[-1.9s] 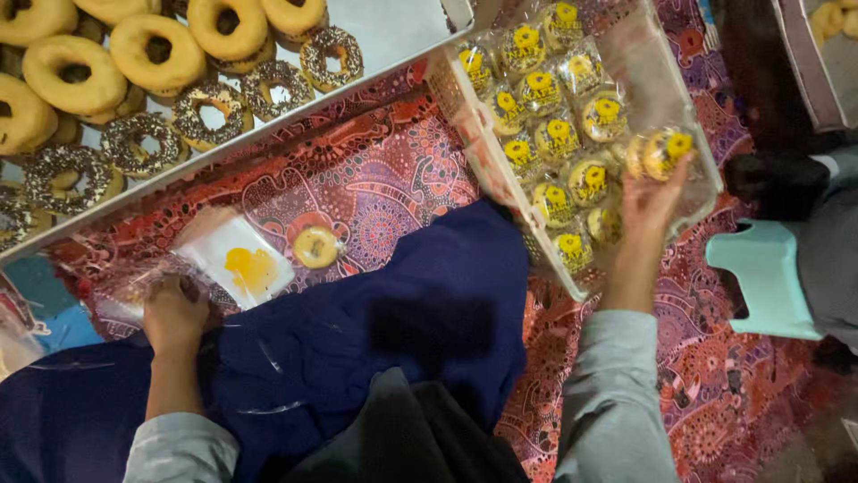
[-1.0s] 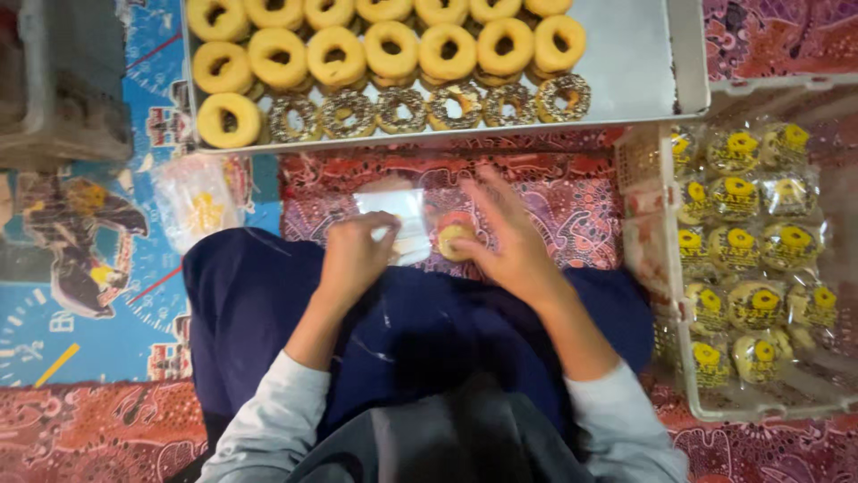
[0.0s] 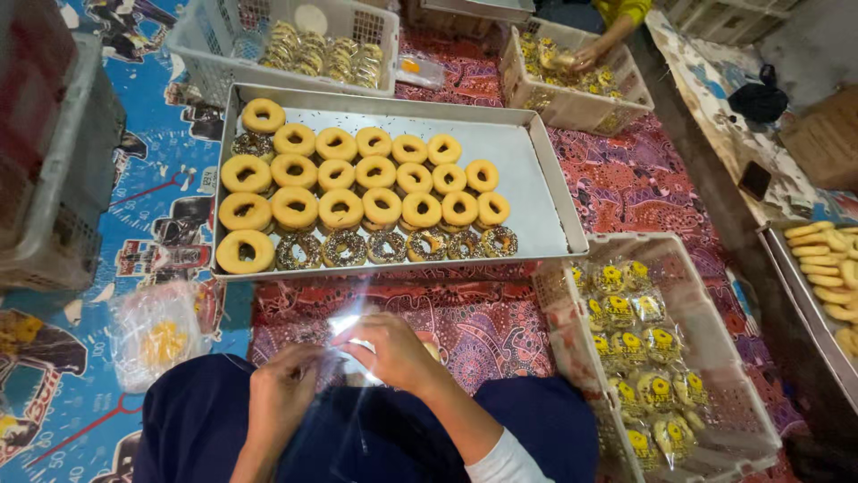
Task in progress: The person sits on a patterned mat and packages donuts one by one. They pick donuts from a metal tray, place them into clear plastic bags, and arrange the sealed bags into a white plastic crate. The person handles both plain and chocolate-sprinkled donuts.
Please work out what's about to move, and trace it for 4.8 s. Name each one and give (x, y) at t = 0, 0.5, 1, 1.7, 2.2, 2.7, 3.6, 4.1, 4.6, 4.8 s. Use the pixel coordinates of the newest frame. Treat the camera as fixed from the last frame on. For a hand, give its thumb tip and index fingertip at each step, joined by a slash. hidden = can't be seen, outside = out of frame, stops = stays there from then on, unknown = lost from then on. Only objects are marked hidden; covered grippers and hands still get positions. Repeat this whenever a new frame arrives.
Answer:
chocolate-sprinkled donut: (245, 251) (245, 251) (245, 251) (243, 271) (198, 379) (217, 378) outside (226, 481) (207, 439) (241, 417)
clear bag with yellow logo: (335, 342) (320, 343) (264, 338) (181, 365) (211, 352) (242, 366) (239, 473) (251, 471) (227, 445) (251, 427)
left hand: (319, 362)/(321, 349) (302, 357)/(301, 350) (263, 358)/(225, 338) (127, 370)/(162, 349) (137, 369)/(172, 331) (308, 429)/(264, 384) (221, 461)/(227, 447) (186, 464)/(188, 449) (195, 474)/(204, 482) (236, 450)/(235, 460)
right hand: (346, 351)/(336, 326) (339, 353)/(332, 347) (285, 369)/(272, 343) (245, 279)/(264, 241) (249, 398)/(259, 340) (280, 384)/(278, 337) (234, 433)/(213, 419) (266, 458)/(253, 441) (261, 426)/(270, 429) (287, 419)/(291, 412)

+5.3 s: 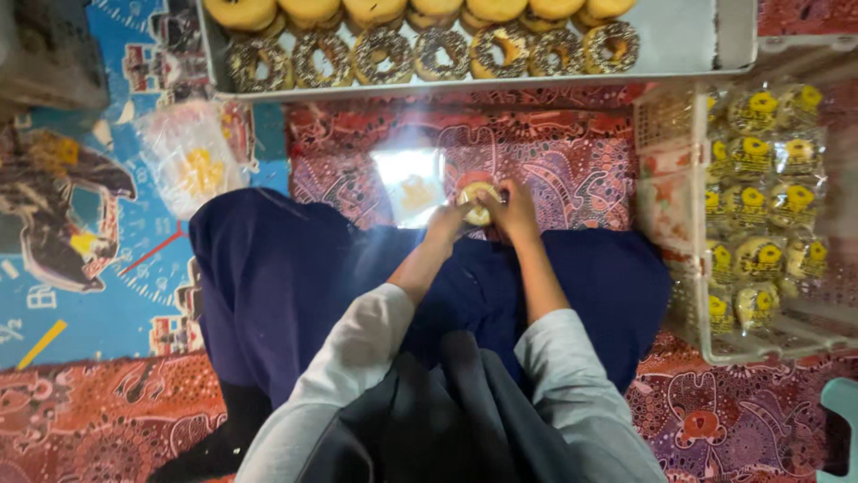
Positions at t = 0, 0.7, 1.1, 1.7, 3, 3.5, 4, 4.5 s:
donut in a clear bag: (479, 209) (547, 230) (738, 288) (816, 325) outside (857, 254) stops
chocolate-sprinkled donut: (479, 201) (627, 220) outside (854, 326) outside outside outside outside
clear bag with yellow logo: (479, 201) (627, 220) outside (854, 326) outside outside outside outside
left hand: (472, 201)/(465, 208) (526, 234)/(551, 198) (668, 247)/(649, 207) (622, 323)/(636, 280) (629, 323)/(641, 283) (627, 326)/(638, 285) (621, 327)/(632, 287) (624, 317)/(635, 280)
right hand: (482, 192)/(496, 187) (558, 182)/(519, 188) (685, 260)/(679, 217) (808, 316)/(814, 297) (779, 286)/(843, 253) (793, 235)/(852, 205) (796, 171)/(841, 153) (812, 157)/(826, 150)

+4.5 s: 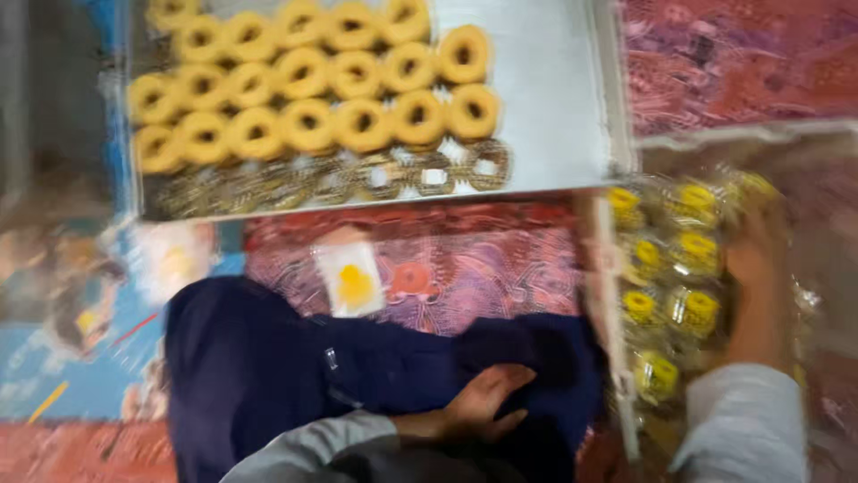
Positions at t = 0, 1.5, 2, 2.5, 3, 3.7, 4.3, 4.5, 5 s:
chocolate-sprinkled donut: (751, 199) (730, 192) stops
clear bag with yellow logo: (751, 199) (730, 192) stops
chocolate-sprinkled donut: (363, 123) (363, 123) (361, 147) (235, 314) (206, 341) (216, 370) (222, 391) (221, 387) (297, 318)
clear bag with yellow logo: hidden (286, 278) (273, 254) (267, 260) (220, 329) (230, 359) (237, 380) (235, 379) (302, 316)
left hand: (517, 416)/(524, 375) (306, 315)/(298, 309) (238, 249)/(241, 247) (218, 266)/(244, 241) (271, 397)/(242, 362) (207, 380)/(214, 366) (158, 383)/(184, 368) (188, 373)/(197, 367) (273, 346)/(269, 346)
right hand: (731, 226)/(749, 216) (300, 317)/(287, 293) (357, 164)/(378, 116) (262, 331)/(266, 286) (275, 335)/(257, 308) (185, 378)/(161, 366) (234, 368)/(226, 360) (224, 355)/(219, 352) (333, 316)/(338, 305)

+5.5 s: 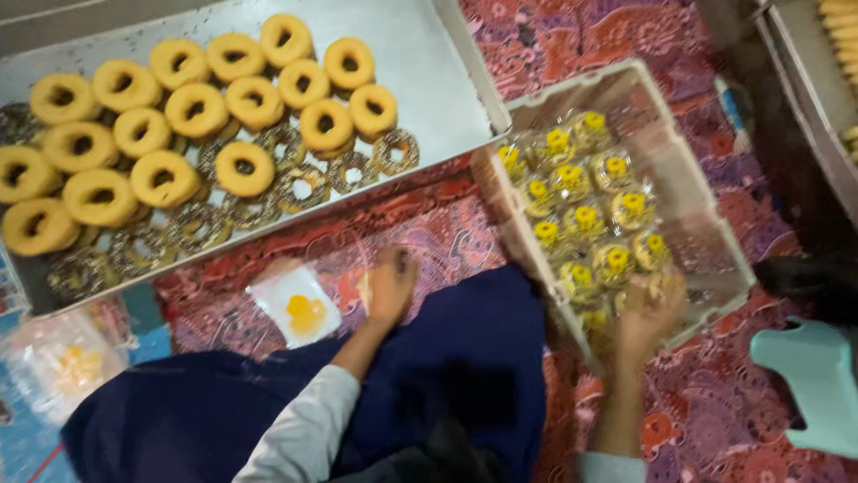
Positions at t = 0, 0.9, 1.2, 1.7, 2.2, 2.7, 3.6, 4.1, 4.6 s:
white crate of bagged donuts: (610, 208) (667, 203) (495, 175) (152, 410) outside outside outside outside outside
chocolate-sprinkled donut: (371, 287) (374, 309) (374, 309) (374, 309) (374, 309) (374, 309) hidden hidden hidden
clear bag with yellow logo: (371, 287) (374, 309) (374, 309) (374, 309) (374, 309) (374, 309) hidden hidden hidden
left hand: (413, 265)/(405, 254) (616, 348)/(596, 350) (444, 411)/(438, 403) outside outside outside outside outside outside
right hand: (614, 290)/(625, 280) (617, 272)/(618, 262) (516, 261)/(518, 244) (305, 334)/(304, 311) outside outside/(3, 323) outside outside outside

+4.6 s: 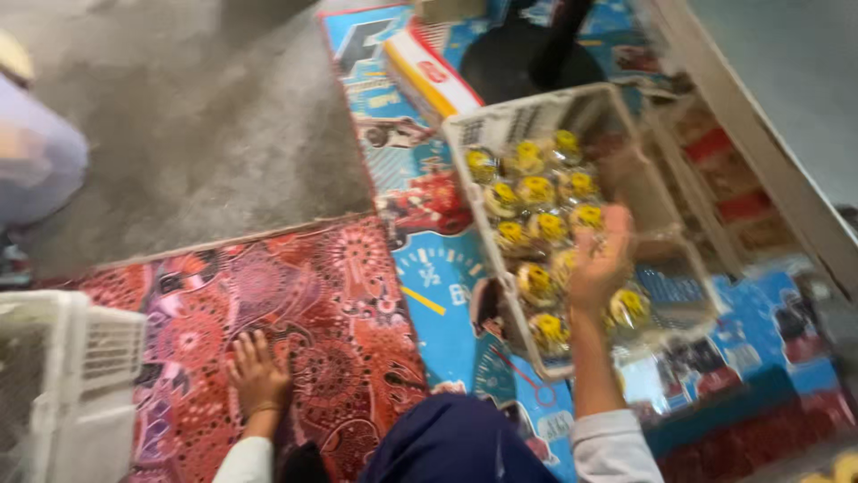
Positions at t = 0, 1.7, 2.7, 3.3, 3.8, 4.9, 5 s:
empty white crate with red markings: hidden hidden (496, 167) (492, 195) (491, 163) (436, 229) (480, 245)
left hand: (287, 353)/(255, 334) (232, 313)/(179, 328) (483, 322)/(481, 313) (495, 326)/(478, 320) (491, 295)/(482, 289) (318, 330)/(320, 321) (331, 325)/(334, 315)

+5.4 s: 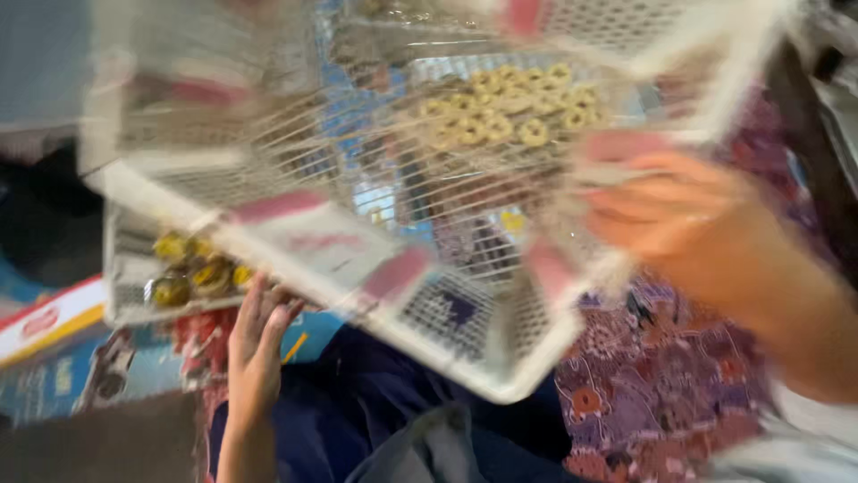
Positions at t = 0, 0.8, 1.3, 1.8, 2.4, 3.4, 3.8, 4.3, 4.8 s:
empty white crate with red markings: (416, 174) (708, 276) (707, 276) (698, 267) stops
stack of clear bags with yellow logos: hidden (454, 268) (454, 268) (454, 268) (454, 268) (430, 277) (446, 288) (443, 299) (454, 278)
chocolate-sprinkled donut: hidden (507, 272) (507, 272) (507, 272) (507, 272) (507, 272) (507, 272) (502, 272) (513, 255)
clear bag with yellow logo: hidden (507, 272) (507, 272) (507, 272) (507, 272) (507, 272) (507, 272) (502, 272) (513, 255)
left hand: (273, 313)/(267, 277) (465, 321)/(466, 315) (525, 361)/(522, 357) (510, 341)/(504, 337) (457, 316)/(450, 300) (437, 282)/(426, 266) (420, 273)/(413, 266) (429, 281)/(430, 276) (447, 249)/(428, 233)
right hand: (609, 225)/(588, 219) (771, 347)/(768, 340) (746, 336)/(741, 325) (719, 300)/(712, 281) (500, 284)/(502, 257) (444, 282)/(442, 270) (456, 291)/(458, 287) (497, 280)/(503, 261) (456, 249)/(452, 246)

